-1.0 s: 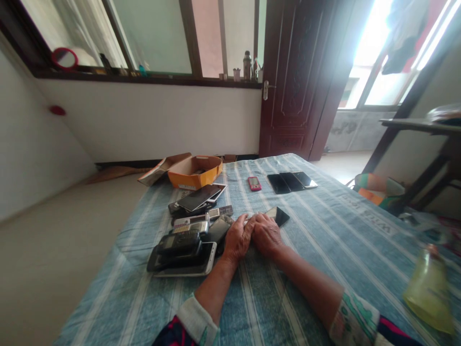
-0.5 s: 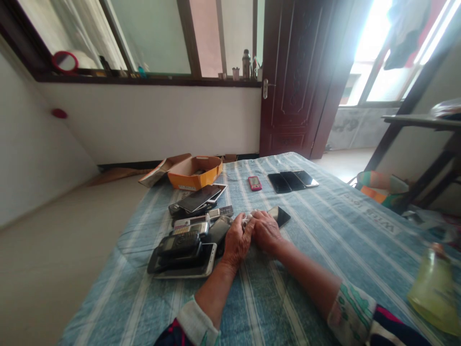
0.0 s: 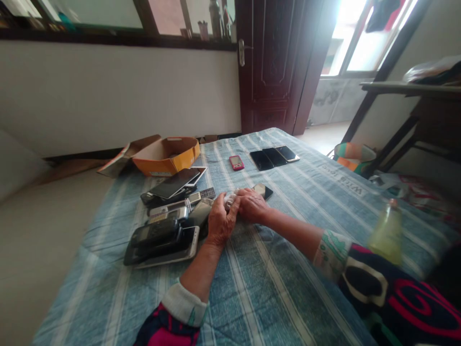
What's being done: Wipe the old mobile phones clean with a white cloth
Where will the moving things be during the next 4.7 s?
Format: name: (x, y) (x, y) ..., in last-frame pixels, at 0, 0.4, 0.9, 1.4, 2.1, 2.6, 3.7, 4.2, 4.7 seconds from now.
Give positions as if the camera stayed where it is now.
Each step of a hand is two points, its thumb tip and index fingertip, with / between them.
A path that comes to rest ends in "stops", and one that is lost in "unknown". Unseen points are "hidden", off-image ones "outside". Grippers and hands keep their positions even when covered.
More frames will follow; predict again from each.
white cloth: (230, 201) (250, 194) (262, 187) (255, 191) (249, 195) (252, 195) (247, 197) (244, 201) (254, 194)
left hand: (237, 200)/(228, 193) (256, 211)/(241, 191) (262, 220)/(248, 194) (256, 214)/(246, 193) (253, 214)/(245, 192) (253, 213)/(252, 200) (250, 213)/(251, 206) (245, 215)/(242, 193) (248, 216)/(237, 193)
right hand: (236, 206)/(236, 208) (254, 199)/(252, 201) (266, 193)/(264, 198) (261, 196)/(259, 201) (253, 203)/(253, 207) (252, 205)/(252, 213) (251, 205)/(250, 212) (245, 210)/(242, 215) (259, 197)/(255, 203)

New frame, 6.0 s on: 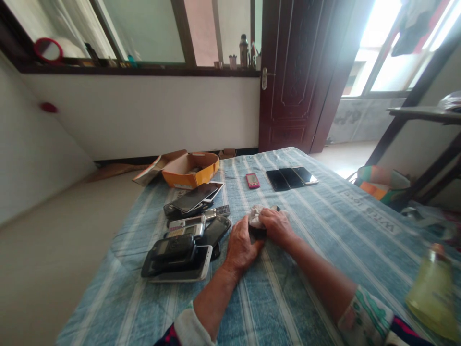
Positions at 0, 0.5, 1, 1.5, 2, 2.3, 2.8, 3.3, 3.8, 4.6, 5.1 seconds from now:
yellow-backed smartphone: (262, 226) (269, 219) (266, 223) (269, 222) (268, 222) (268, 222) (268, 223) (268, 222) (269, 220) (260, 222) (262, 223)
white cloth: (256, 217) (260, 231) (267, 229) (254, 229) (254, 230) (251, 226) (249, 227) (249, 225) (247, 220) (266, 219) (270, 216)
left hand: (258, 239)/(250, 216) (254, 244)/(253, 218) (249, 245)/(250, 218) (244, 238)/(247, 219) (249, 228)/(249, 220) (249, 225)/(247, 220) (250, 226)/(248, 222) (248, 224)/(249, 223) (246, 227)/(241, 216) (256, 234)/(249, 219) (256, 238)/(252, 216)
right hand: (265, 221)/(261, 226) (267, 238)/(259, 240) (273, 234)/(268, 240) (253, 241)/(251, 248) (253, 242)/(251, 247) (252, 237)/(247, 240) (251, 237)/(246, 239) (249, 232)/(245, 235) (250, 224)/(250, 231) (270, 220)/(263, 219) (275, 217)/(269, 220)

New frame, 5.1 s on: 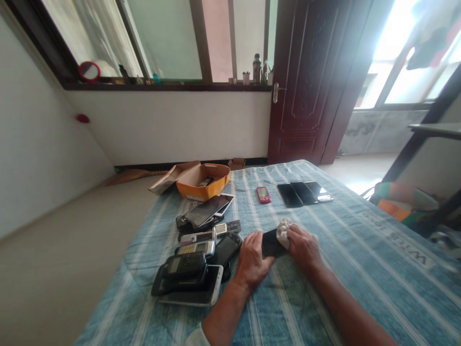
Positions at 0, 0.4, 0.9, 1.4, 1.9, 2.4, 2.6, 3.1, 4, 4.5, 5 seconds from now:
yellow-backed smartphone: (275, 241) (276, 243) (274, 244) (281, 261) (279, 259) (291, 255) (292, 254) (291, 251) (294, 257) stops
white cloth: (284, 234) (281, 228) (276, 234) (282, 248) (279, 250) (314, 258) (329, 251) (283, 251) (275, 254) (270, 250) (269, 251)
left hand: (269, 257)/(265, 233) (264, 253)/(269, 228) (264, 249)/(269, 226) (277, 266)/(275, 239) (271, 260)/(277, 252) (281, 272)/(280, 255) (279, 272)/(277, 248) (276, 271)/(269, 238) (298, 317)/(297, 293) stops
right hand: (289, 235)/(283, 237) (285, 231)/(276, 225) (282, 229)/(272, 226) (286, 247)/(278, 245) (288, 252)/(278, 254) (319, 243)/(314, 235) (333, 227)/(333, 217) (295, 265)/(280, 251) (283, 262)/(271, 252) (274, 253)/(270, 253) (273, 253)/(271, 254)

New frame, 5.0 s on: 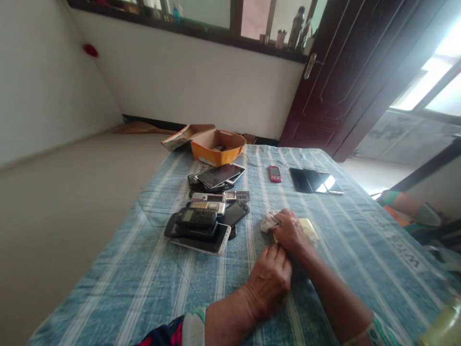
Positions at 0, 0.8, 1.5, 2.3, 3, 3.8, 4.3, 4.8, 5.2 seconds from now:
yellow-backed smartphone: (298, 232) (298, 230) (307, 229) (322, 227) stops
white cloth: (270, 223) (270, 224) (291, 233) (275, 246) (292, 234) (276, 244) (270, 244) (272, 263) (287, 228)
left hand: (289, 277)/(289, 263) (288, 277)/(289, 264) (294, 248)/(284, 230) (267, 213)/(264, 216) (270, 220)/(266, 219) (270, 220)/(264, 214) (270, 214)/(266, 212) (282, 228)/(273, 222) (287, 241)/(277, 215)
right hand: (274, 226)/(271, 226) (279, 227)/(272, 228) (295, 220)/(288, 224) (304, 235)/(294, 234) (323, 229)/(315, 225) (302, 240)/(292, 240) (291, 240)/(282, 229) (278, 239)/(276, 239) (299, 221)/(296, 218)

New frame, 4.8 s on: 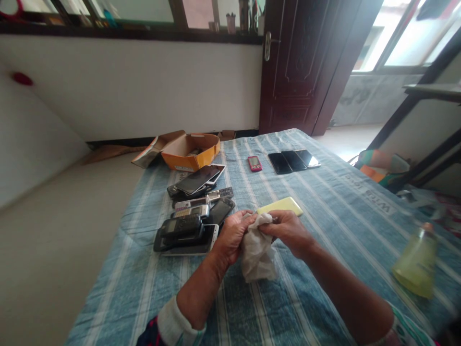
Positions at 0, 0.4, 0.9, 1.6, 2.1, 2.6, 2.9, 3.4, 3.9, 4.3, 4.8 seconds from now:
white cloth: (257, 248) (266, 213) (259, 229) (267, 226) (269, 220) (266, 230) (267, 234) (280, 209) (268, 216) (263, 216) (267, 219)
left hand: (260, 215)/(255, 211) (268, 225)/(255, 204) (259, 223)/(262, 217) (259, 216)/(257, 218) (259, 221)/(253, 206) (258, 224)/(260, 221) (263, 224)/(262, 221) (260, 223)/(260, 212) (260, 226)/(263, 210) (263, 226)/(264, 210) (262, 226)/(265, 214)
right hand: (257, 226)/(257, 226) (275, 203)/(274, 202) (275, 212)/(271, 212) (283, 210)/(281, 206) (283, 211)/(282, 205) (267, 231)/(267, 219) (268, 234)/(264, 225) (287, 213)/(279, 214) (274, 221)/(267, 226) (271, 218)/(257, 206) (275, 219)/(267, 223)

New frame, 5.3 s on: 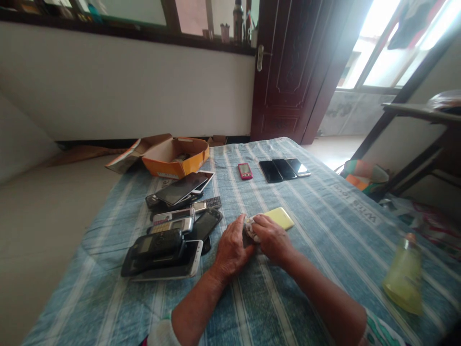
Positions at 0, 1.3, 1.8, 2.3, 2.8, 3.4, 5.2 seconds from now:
white cloth: (251, 229) (271, 234) (260, 243) (245, 225) (243, 226) (258, 240) (270, 228)
left hand: (253, 243)/(246, 216) (254, 242)/(249, 218) (243, 241)/(249, 218) (241, 235)/(246, 216) stops
right hand: (258, 230)/(252, 235) (279, 238)/(265, 235) (267, 247)/(255, 247) (250, 234)/(248, 240) (248, 232)/(246, 237) (265, 240)/(257, 243) (277, 233)/(271, 236)

